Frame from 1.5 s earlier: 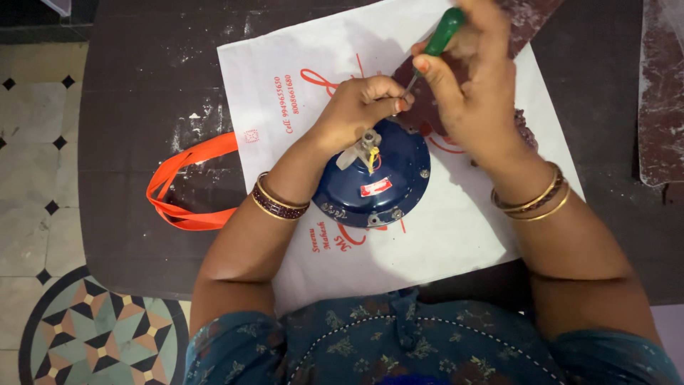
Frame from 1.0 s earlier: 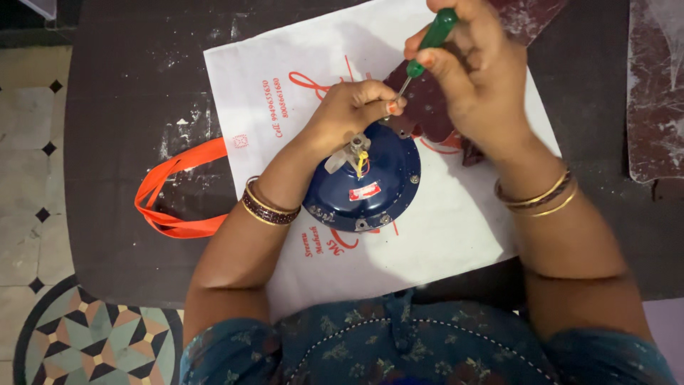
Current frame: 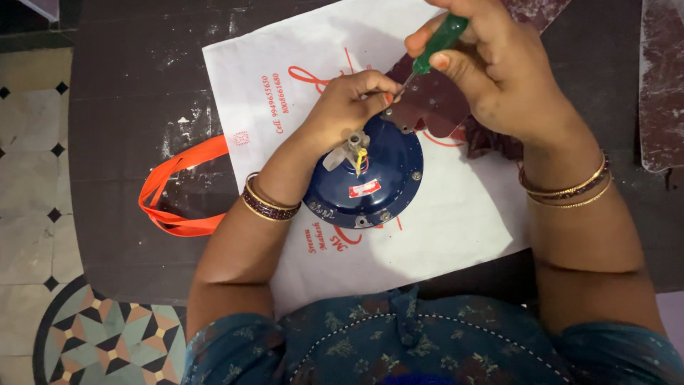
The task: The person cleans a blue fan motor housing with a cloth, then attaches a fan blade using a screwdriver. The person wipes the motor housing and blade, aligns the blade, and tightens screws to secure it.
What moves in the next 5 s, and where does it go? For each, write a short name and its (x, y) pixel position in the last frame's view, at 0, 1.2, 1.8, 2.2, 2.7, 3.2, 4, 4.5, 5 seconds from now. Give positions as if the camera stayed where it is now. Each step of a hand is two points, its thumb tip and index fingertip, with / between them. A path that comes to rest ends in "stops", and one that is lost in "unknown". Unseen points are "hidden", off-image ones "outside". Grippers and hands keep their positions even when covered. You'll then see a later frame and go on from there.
green-handled screwdriver: (429, 58) (436, 59) (440, 61) (437, 62) (438, 64) (437, 62) (430, 52) (414, 58) (422, 50)
left hand: (389, 97)/(398, 94) (390, 95)/(398, 95) (388, 97)/(398, 98) (390, 98)/(399, 94) (392, 96)/(400, 96) (391, 96)/(400, 95) (388, 97)/(396, 99) (380, 100)/(389, 100) (387, 101)/(388, 104)
right hand: (438, 54)/(443, 8) (454, 51)/(440, 44) (450, 57)/(450, 28) (451, 59)/(444, 20) (444, 62)/(440, 22) (449, 60)/(441, 22) (433, 43)/(434, 39) (412, 59)/(427, 22) (415, 40)/outside

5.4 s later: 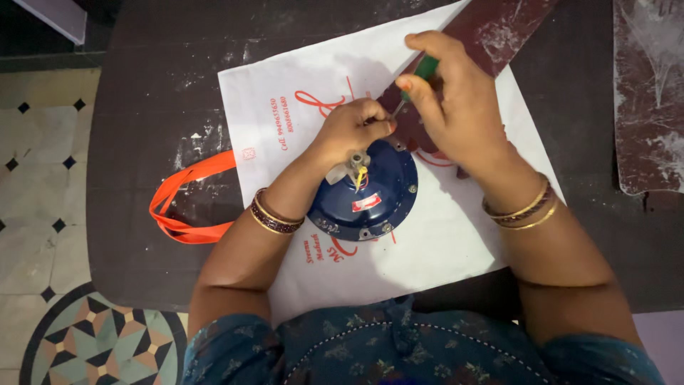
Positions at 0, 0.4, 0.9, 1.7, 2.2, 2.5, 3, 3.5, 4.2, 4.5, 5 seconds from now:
green-handled screwdriver: (416, 83) (410, 79) (412, 83) (415, 88) (411, 101) (405, 95) (396, 79) (397, 79) (399, 78) (427, 61) (487, 149)
blue fan motor housing: (360, 187) (360, 187) (360, 187) (360, 187) (360, 187) (360, 187) (360, 187) (360, 187) (360, 187) (360, 187) (365, 163)
left hand: (391, 127)/(387, 126) (386, 127)/(387, 123) (389, 130)/(386, 124) (373, 122)/(384, 119) (376, 124)/(388, 122) (379, 126)/(388, 126) (371, 117)/(379, 117) (367, 118)/(378, 119) (366, 119)/(376, 117) (363, 110)/(369, 94) (397, 223)/(358, 149)
right hand: (400, 81)/(416, 35) (410, 76)/(411, 46) (409, 84)/(428, 48) (423, 85)/(428, 48) (412, 114)/(410, 58) (405, 101)/(412, 54) (393, 79)/(402, 46) (392, 79)/(403, 45) (396, 79)/(412, 42) (432, 47)/(462, 13) (489, 151)/(474, 146)

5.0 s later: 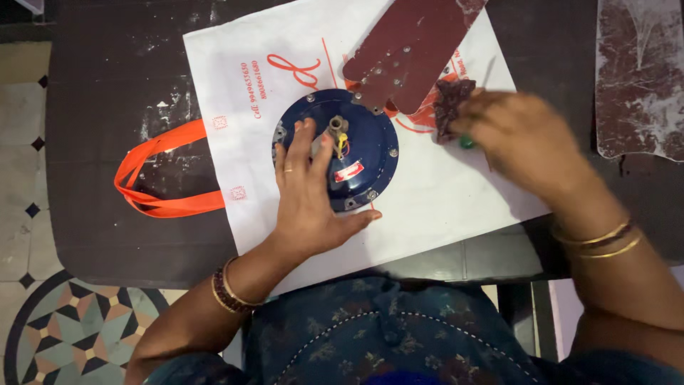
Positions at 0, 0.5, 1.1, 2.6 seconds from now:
green-handled screwdriver: (470, 130) (437, 146) (419, 145) (419, 145)
blue fan motor housing: (336, 150) (333, 139) (336, 146) (322, 138)
maroon fan blade: (424, 27) (424, 27) (434, 22) (498, 47)
left hand: (373, 214)/(325, 136) (372, 191)/(344, 131) (369, 189)/(345, 144) (381, 189)/(392, 151)
right hand: (473, 132)/(457, 127) (444, 154)/(436, 137) (435, 112)/(416, 86) (429, 113)/(413, 80)

